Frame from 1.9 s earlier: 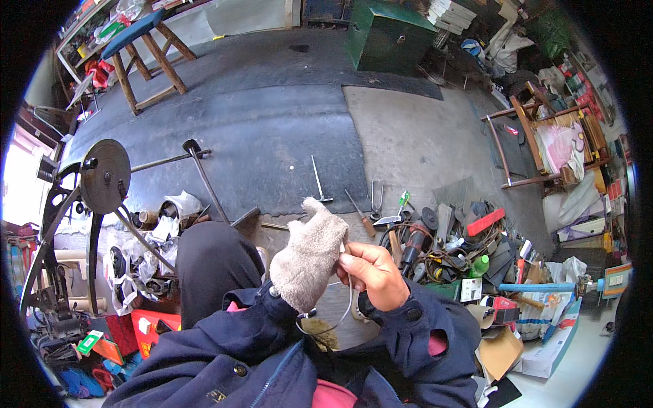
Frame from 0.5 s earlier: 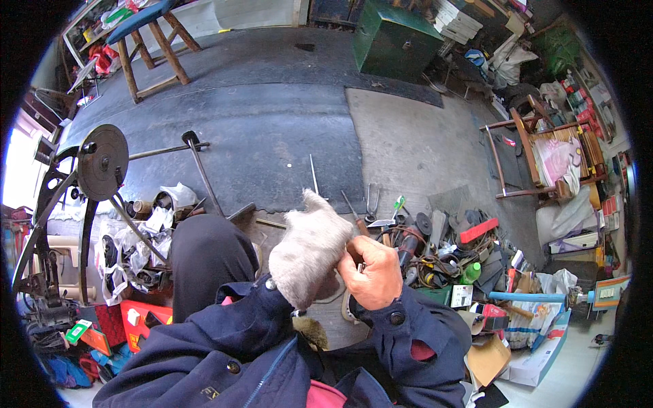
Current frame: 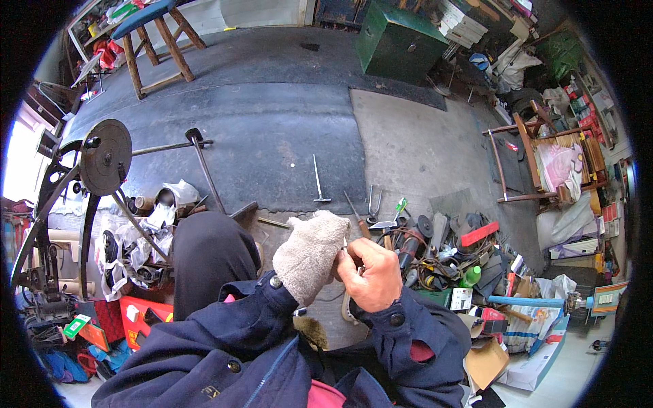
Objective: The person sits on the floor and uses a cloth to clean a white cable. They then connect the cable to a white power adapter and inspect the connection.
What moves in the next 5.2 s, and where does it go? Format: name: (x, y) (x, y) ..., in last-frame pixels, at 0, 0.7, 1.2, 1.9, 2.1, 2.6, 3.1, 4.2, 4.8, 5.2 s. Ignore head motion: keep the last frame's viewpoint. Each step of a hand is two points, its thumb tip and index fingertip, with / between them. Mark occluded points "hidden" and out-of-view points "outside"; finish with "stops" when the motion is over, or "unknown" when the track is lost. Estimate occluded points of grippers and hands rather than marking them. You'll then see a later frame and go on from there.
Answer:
white charging cable: (335, 296) (344, 292) (349, 293) (359, 292) (359, 293) (354, 292) (353, 290) (357, 297) (364, 301) (362, 303)
left hand: (335, 253)/(340, 235) (344, 254)/(355, 235) (340, 253)/(346, 236) (354, 253)/(362, 236) (346, 253)/(355, 233) (353, 251)/(355, 240) (340, 246)/(340, 230) (342, 256)/(340, 231) (344, 257)/(338, 233) (347, 251)/(341, 241)
right hand: (346, 257)/(353, 260) (349, 252)/(349, 260) (349, 252)/(339, 268) (365, 245)/(352, 267) (362, 247)/(351, 271) (356, 242)/(343, 264) (346, 250)/(342, 263) (366, 242)/(368, 251) (362, 244)/(364, 250) (359, 243)/(362, 248)

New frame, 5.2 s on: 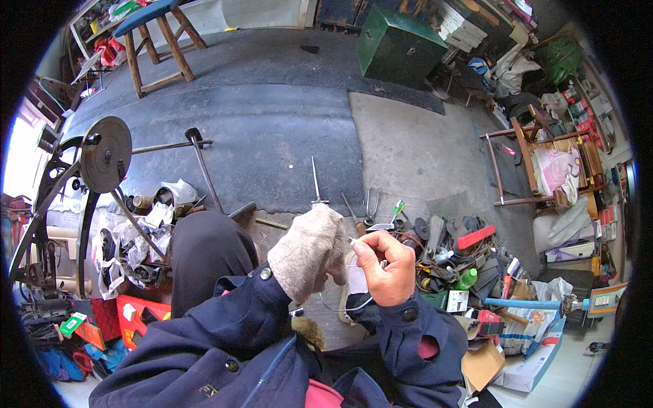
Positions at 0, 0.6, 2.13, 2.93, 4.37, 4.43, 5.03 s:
white charging cable: (360, 303) (373, 225) (373, 231) (370, 234) (358, 258) (358, 258) (366, 262)
left hand: (345, 252)/(339, 242) (335, 252)/(338, 233) (352, 260)/(343, 229) (349, 238)/(348, 249) (335, 242)/(335, 222) (331, 237)/(331, 223) (315, 251)/(319, 235)
right hand: (358, 244)/(360, 249) (357, 250)/(362, 242) (354, 250)/(360, 245) (347, 254)/(351, 248) (376, 232)/(364, 218) (376, 231)/(365, 218) (427, 215)/(396, 214)

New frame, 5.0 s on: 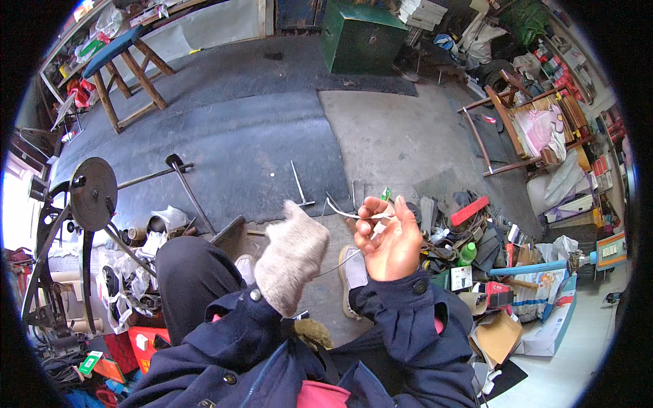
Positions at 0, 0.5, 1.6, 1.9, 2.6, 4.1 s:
beige terry cloth: (292, 257) (313, 282) (269, 263) (278, 260) (282, 262) (286, 254)
white charging cable: (352, 255) (343, 238) (316, 280) (315, 285) stops
left hand: (302, 252)/(304, 236) (334, 280)/(342, 268) (313, 255)/(305, 235) (308, 236)/(301, 217) (309, 254)/(298, 236) (314, 244)/(307, 233)
right hand: (403, 198)/(372, 202) (345, 231)/(338, 215) (307, 246)/(302, 245) stops

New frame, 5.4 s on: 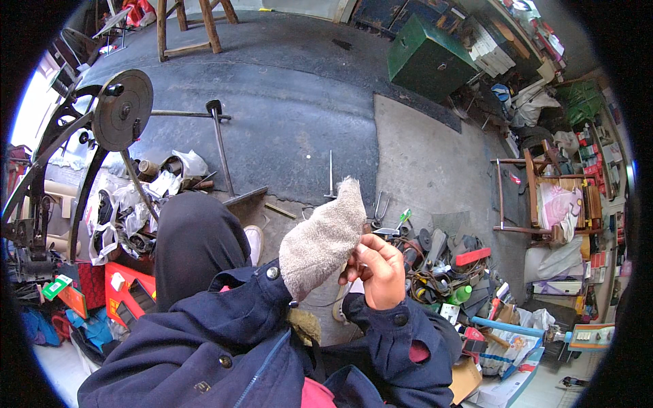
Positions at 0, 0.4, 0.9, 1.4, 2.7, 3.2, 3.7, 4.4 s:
white charging cable: (345, 292) (355, 288) (356, 285) (356, 287) (356, 287) (352, 288) stops
left hand: (359, 231)/(360, 224) (356, 237)/(361, 231) (351, 233)/(356, 230) (356, 236)/(356, 233) (351, 238)/(356, 253) (346, 234)/(352, 250) (346, 234)/(350, 249) (356, 238)/(359, 218)
right hand: (362, 244)/(349, 246) (362, 243)/(349, 254) (359, 246)/(347, 254) (357, 246)/(343, 250) (362, 245)/(343, 246) (358, 247)/(339, 249) (356, 245)/(337, 254) (357, 247)/(343, 260)

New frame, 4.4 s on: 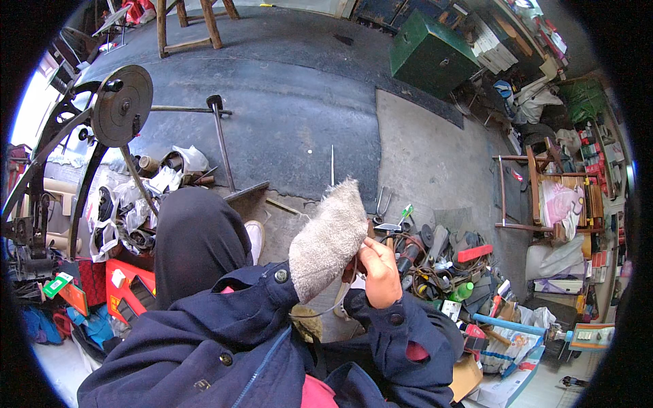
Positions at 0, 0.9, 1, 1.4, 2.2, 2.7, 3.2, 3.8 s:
left hand: (358, 234)/(361, 214) (354, 237)/(361, 227) (350, 249)/(359, 239) (359, 232)/(365, 219) (363, 232)/(368, 228) (365, 238)/(362, 236) (374, 244)/(365, 255) (347, 248)/(352, 232)

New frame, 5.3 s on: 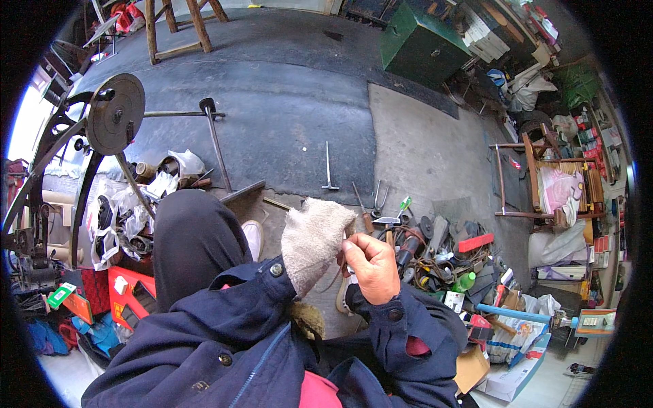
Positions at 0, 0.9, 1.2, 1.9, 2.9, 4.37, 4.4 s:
left hand: (344, 246)/(346, 229) (346, 243)/(355, 216) (340, 242)/(347, 217) stops

